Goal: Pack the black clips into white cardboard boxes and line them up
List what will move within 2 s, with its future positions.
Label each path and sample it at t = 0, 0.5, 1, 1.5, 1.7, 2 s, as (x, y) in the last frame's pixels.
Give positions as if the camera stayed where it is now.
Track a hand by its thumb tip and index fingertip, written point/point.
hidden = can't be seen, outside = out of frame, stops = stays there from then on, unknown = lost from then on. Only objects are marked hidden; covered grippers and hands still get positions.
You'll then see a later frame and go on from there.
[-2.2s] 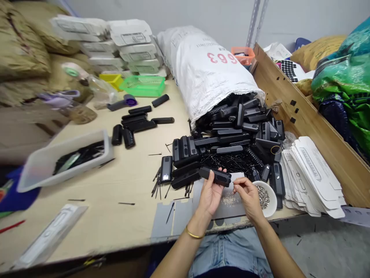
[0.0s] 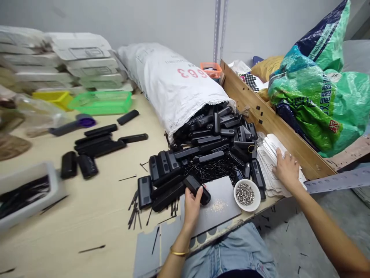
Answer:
black plastic clip: (197, 189) (196, 190) (204, 220) (201, 211) (207, 215) (214, 210)
stack of flat white boxes: (280, 157) (280, 155) (214, 193) (219, 222) (219, 218) (220, 196)
left hand: (202, 186)/(197, 184) (201, 188)/(197, 183) (195, 209)/(209, 200) (196, 204)/(203, 196) (201, 207)/(204, 198) (211, 202)/(210, 193)
right hand: (276, 164)/(277, 149) (282, 155)/(274, 140) (227, 202)/(219, 181) (217, 217)/(212, 198) (220, 213)/(216, 195) (228, 211)/(218, 194)

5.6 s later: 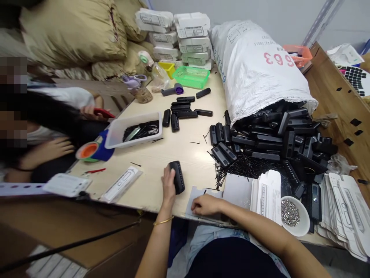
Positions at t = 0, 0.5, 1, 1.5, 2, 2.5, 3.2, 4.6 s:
black plastic clip: hidden hidden hidden (245, 175) (254, 179) (254, 179) hidden (255, 189)
stack of flat white boxes: (267, 199) (267, 199) (274, 214) (271, 215) (267, 216) stops
white cardboard box: hidden hidden hidden (261, 206) (267, 201) (262, 212) (253, 208) (236, 191)
right hand: (199, 210)/(197, 210) (235, 175)/(231, 172) (277, 191)/(274, 180) (274, 193)/(275, 183) (280, 179)/(283, 183) (266, 181)/(262, 182) (262, 173)/(256, 173) (255, 185)/(249, 174)

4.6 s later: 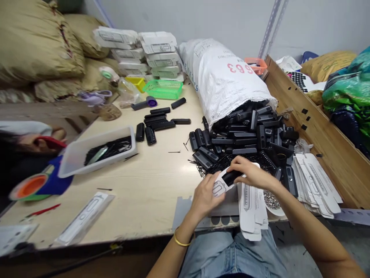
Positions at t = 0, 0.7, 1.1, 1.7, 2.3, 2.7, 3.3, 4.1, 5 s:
white cardboard box: (219, 186) (222, 172) (226, 171) (227, 177) (187, 185) stops
black plastic clip: hidden hidden hidden hidden (246, 151) (249, 149) (235, 150) (226, 173) (225, 172)
left hand: (221, 190)/(218, 170) (227, 178)/(217, 161) (230, 178)/(220, 160) (234, 178)/(220, 165) (194, 174)/(181, 166) (244, 153)/(250, 147) (238, 149)/(233, 145) (226, 169)/(227, 167) (225, 169)/(225, 164)
right hand: (234, 176)/(228, 167) (238, 158)/(237, 159) (234, 167)/(232, 164) (231, 173)/(226, 171) (259, 171)/(258, 173) (269, 191)/(267, 193) (270, 191)/(268, 194) (247, 182)/(243, 182) (245, 180)/(242, 180)

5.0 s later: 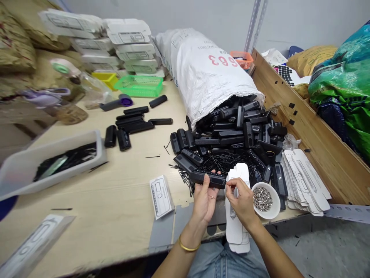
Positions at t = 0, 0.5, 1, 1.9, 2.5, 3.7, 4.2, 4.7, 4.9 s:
black plastic clip: (208, 179) (209, 173) (214, 172) (207, 175) (207, 179) (216, 162) stops
white cardboard box: hidden hidden hidden hidden hidden (230, 190) (243, 218) (228, 207) (230, 214)
left hand: (208, 175)/(208, 169) (208, 169)/(212, 164) (210, 168)/(220, 165) (206, 170)/(207, 163) (207, 173)/(209, 166) (230, 178)/(224, 159) (249, 201)/(257, 194) (228, 186)/(213, 165) (229, 190)/(224, 177)
right hand: (230, 186)/(227, 187) (230, 184)/(225, 184) (224, 181)/(220, 180) (229, 179)/(228, 177) (231, 182)/(228, 184) (243, 168)/(247, 169) (253, 179)/(257, 180) (229, 179)/(225, 168) (227, 178)/(226, 179)

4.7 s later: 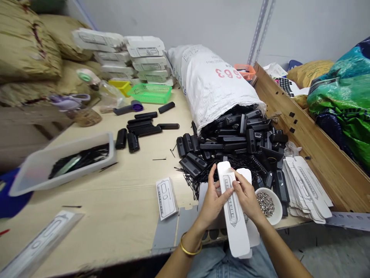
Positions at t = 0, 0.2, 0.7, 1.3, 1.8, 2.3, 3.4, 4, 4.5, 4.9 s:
white cardboard box: (232, 208) (233, 217) (225, 222) (222, 191) (194, 183) (207, 183) (211, 180) (213, 191) (205, 194) (159, 204)
left hand: (233, 188)/(218, 168) (234, 192)/(229, 180) (230, 192)/(215, 170) (220, 197)/(213, 172) (203, 186)/(193, 175) (215, 189)/(208, 172) (218, 185)/(208, 165) (224, 190)/(216, 176) (224, 188)/(214, 176) (181, 183)/(168, 178)
right hand: (233, 181)/(229, 171) (231, 180)/(230, 182) (229, 175)/(227, 179) (232, 163)/(228, 162) (224, 168)/(221, 166) unknown

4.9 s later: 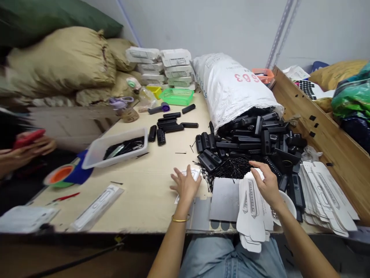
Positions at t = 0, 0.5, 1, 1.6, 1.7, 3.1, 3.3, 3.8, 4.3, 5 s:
white cardboard box: (195, 177) (195, 177) (200, 191) (175, 191) stops
white cardboard box: (183, 185) (184, 184) (181, 190) (158, 194) (159, 192) (161, 189) stops
black plastic clip: hidden hidden hidden hidden hidden (221, 171) (220, 170) (219, 169) (235, 156) (237, 151)
white cardboard box: hidden hidden hidden hidden hidden hidden hidden (253, 202) (248, 200) (241, 200)
left hand: (198, 174)/(188, 168) (200, 173)/(189, 167) (196, 179)/(181, 170) (181, 188)/(177, 172) (185, 183)/(184, 167) (218, 168)/(221, 164) (218, 166)/(221, 163) (224, 171)/(222, 166) (237, 157)/(227, 145) (244, 179)/(238, 165)
right hand: (255, 170)/(250, 164) (267, 173)/(262, 171) (271, 179)/(267, 178) (278, 196)/(276, 197) (277, 200)/(275, 201) (240, 177)/(238, 179) (239, 179)/(235, 177) (263, 187)/(259, 177) (261, 182)/(262, 177) (243, 168)/(241, 163)

